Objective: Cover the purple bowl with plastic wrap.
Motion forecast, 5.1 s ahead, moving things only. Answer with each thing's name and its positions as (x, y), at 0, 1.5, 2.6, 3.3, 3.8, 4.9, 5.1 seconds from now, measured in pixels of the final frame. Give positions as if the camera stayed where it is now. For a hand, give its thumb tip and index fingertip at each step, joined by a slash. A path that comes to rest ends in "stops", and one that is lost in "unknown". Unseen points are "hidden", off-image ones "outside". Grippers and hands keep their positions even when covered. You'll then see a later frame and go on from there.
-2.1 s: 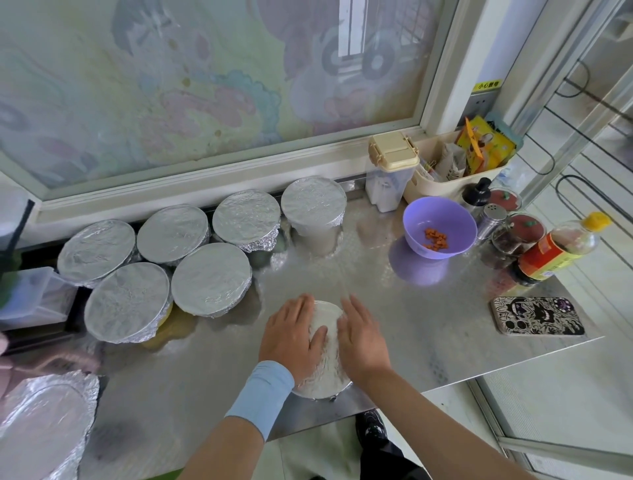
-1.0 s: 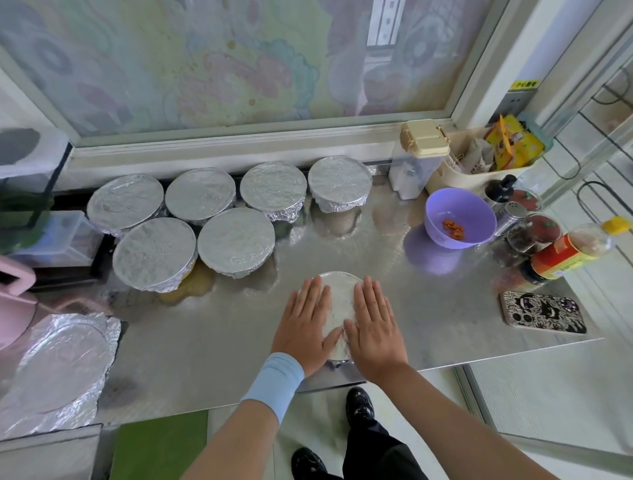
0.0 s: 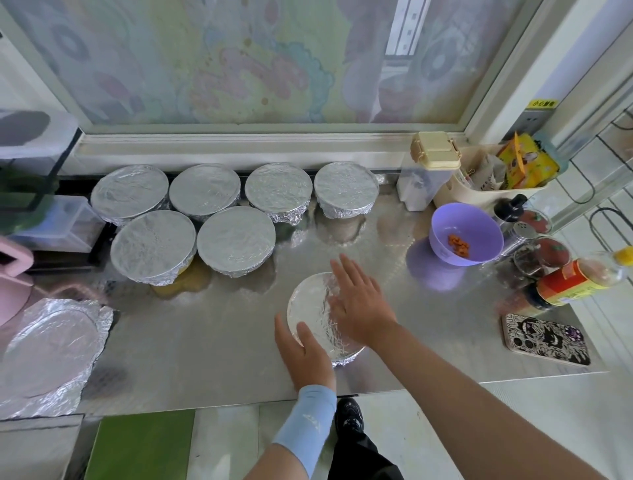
foil-covered purple bowl: (326, 317) (318, 307) (308, 304) (305, 305) (301, 304) (328, 271) (327, 247)
left hand: (297, 324)/(278, 313) (287, 307)/(273, 296) (265, 297)/(269, 285) (285, 268)/(296, 263) (267, 301)/(279, 291) (288, 268)/(298, 274) (293, 239)/(297, 245)
right hand: (333, 296)/(335, 259) (306, 291)/(300, 260) (306, 286)/(313, 256) (307, 290)/(311, 255) (293, 286)/(283, 256) (359, 249)/(349, 251) (357, 235)/(351, 234)

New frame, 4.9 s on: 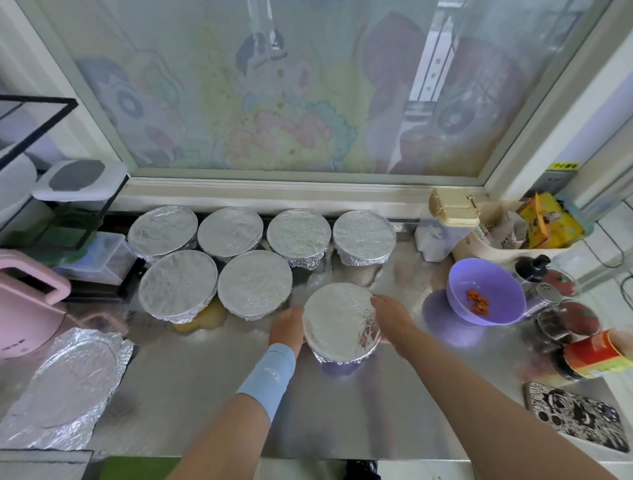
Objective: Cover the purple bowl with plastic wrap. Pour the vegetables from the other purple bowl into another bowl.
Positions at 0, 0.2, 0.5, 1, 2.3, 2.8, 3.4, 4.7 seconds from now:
foil-covered purple bowl: (341, 323) (341, 299) (337, 296) (331, 286) stops
purple bowl with orange food pieces: (486, 292) (486, 292) (486, 292) (486, 292) (419, 336) (405, 349) (299, 384) (289, 368)
sheet of aluminum foil: (69, 386) (69, 386) (69, 386) (69, 386) (69, 386) (69, 386) (69, 386) (44, 395)
left hand: (302, 316)/(311, 323) (309, 288)/(312, 294) (300, 303)/(309, 302) (301, 291)/(306, 291) (384, 319)/(378, 316) (382, 331)/(379, 332) (267, 353)/(265, 353) (39, 406)/(36, 386)
right hand: (373, 303)/(363, 304) (372, 287)/(366, 287) (369, 283)/(364, 282) (362, 285)/(363, 276) (404, 348)/(398, 348) (417, 336)/(420, 298) (323, 373)/(310, 357) (79, 373)/(85, 368)

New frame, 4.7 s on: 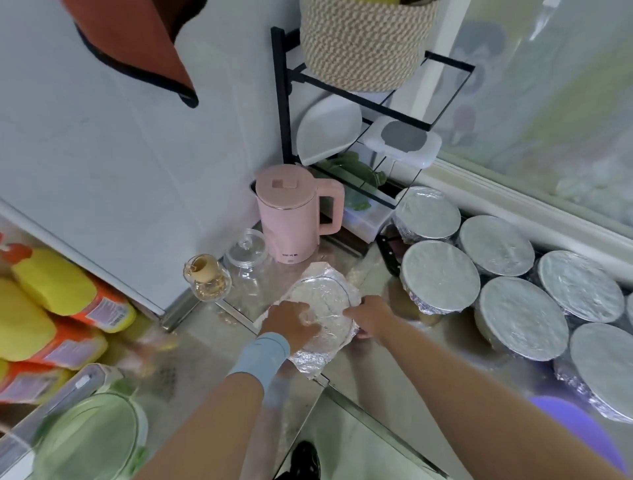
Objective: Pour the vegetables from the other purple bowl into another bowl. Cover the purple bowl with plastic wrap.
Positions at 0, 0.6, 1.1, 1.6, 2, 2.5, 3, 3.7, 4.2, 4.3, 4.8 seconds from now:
sheet of aluminum foil: (318, 315) (461, 365) (602, 478) (578, 466) (570, 472) (570, 468) (572, 470) outside outside outside outside
left hand: (320, 325)/(309, 302) (481, 373)/(475, 359) (593, 453)/(569, 429) (558, 460)/(554, 402) (574, 448)/(563, 394) (570, 413)/(554, 392) (580, 424)/(581, 397) (564, 432)/(588, 404) (574, 425)/(566, 402) (564, 424)/(554, 394) (592, 448)/(596, 421)
right hand: (347, 313)/(351, 311) (493, 342)/(493, 324) outside (624, 474)/(625, 431) (601, 447)/(599, 414) (609, 430)/(602, 452) (606, 432)/(585, 410) (607, 455)/(603, 424) (604, 449)/(596, 422) (612, 464)/(611, 436) outside/(624, 459)

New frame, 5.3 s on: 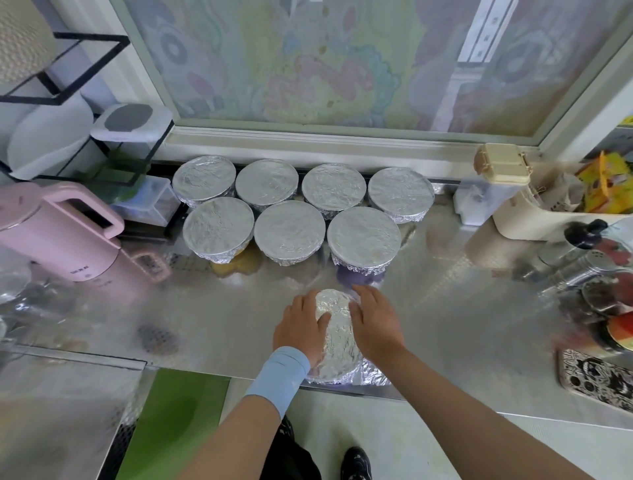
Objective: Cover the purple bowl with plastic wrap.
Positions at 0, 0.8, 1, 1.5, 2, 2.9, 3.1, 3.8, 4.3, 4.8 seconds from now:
sheet of aluminum foil: (337, 338) (340, 339) (340, 339) (330, 337) (333, 345) (333, 347) (333, 344) (334, 350) (336, 352) (335, 359)
left hand: (326, 310)/(314, 290) (351, 356)/(334, 305) (360, 379)/(341, 311) (369, 374)/(352, 316) (308, 314)/(300, 304) (320, 295)/(311, 304) (315, 291)/(309, 298) (315, 297)/(314, 305) (305, 303)/(320, 309) (310, 328)/(309, 310)
right hand: (356, 304)/(355, 288) (366, 311)/(366, 294) (375, 311)/(368, 302) (369, 309)/(354, 305) (357, 312)/(358, 315) (352, 303)/(353, 312) (352, 298)/(351, 307) (350, 294)/(356, 312) (351, 291)/(356, 315) (325, 314)/(316, 300)

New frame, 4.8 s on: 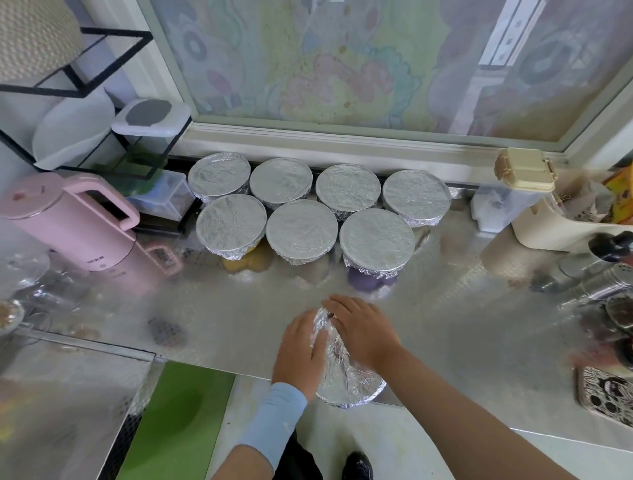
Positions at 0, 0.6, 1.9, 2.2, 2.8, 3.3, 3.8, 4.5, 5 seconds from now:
sheet of aluminum foil: (342, 362) (335, 360) (350, 357) (351, 358) (351, 360) (351, 361) (352, 360) stops
left hand: (318, 329)/(318, 311) (313, 320)/(322, 313) (333, 303)/(340, 301) (341, 303)/(343, 307) (338, 305)/(342, 306) (334, 306)/(337, 310) (345, 308)/(350, 303) (328, 318)/(335, 301) (343, 299)/(345, 304)
right hand: (334, 316)/(325, 302) (336, 314)/(331, 293) (357, 305)/(354, 303) (357, 302)/(354, 307) (358, 305)/(355, 311) (363, 305)/(363, 313) (366, 301)/(365, 298) (367, 319)/(359, 304) (363, 306)/(360, 306)

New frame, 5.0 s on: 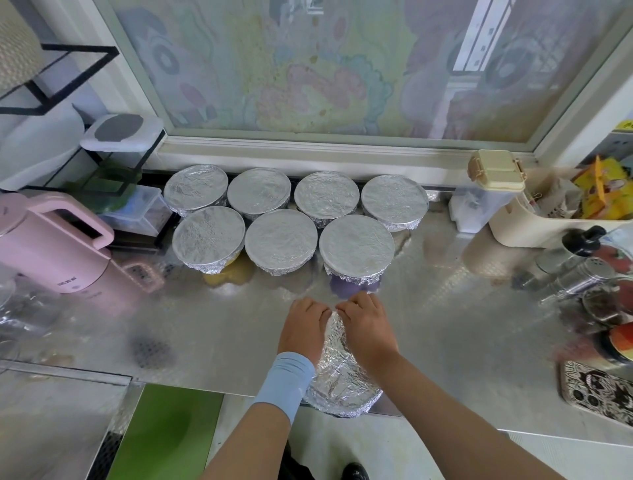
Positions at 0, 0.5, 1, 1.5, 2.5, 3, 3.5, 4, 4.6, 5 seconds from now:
sheet of aluminum foil: (339, 368) (341, 369) (343, 370) (347, 367) (347, 367) (347, 367) (345, 361) (348, 362) (351, 363) (353, 357)

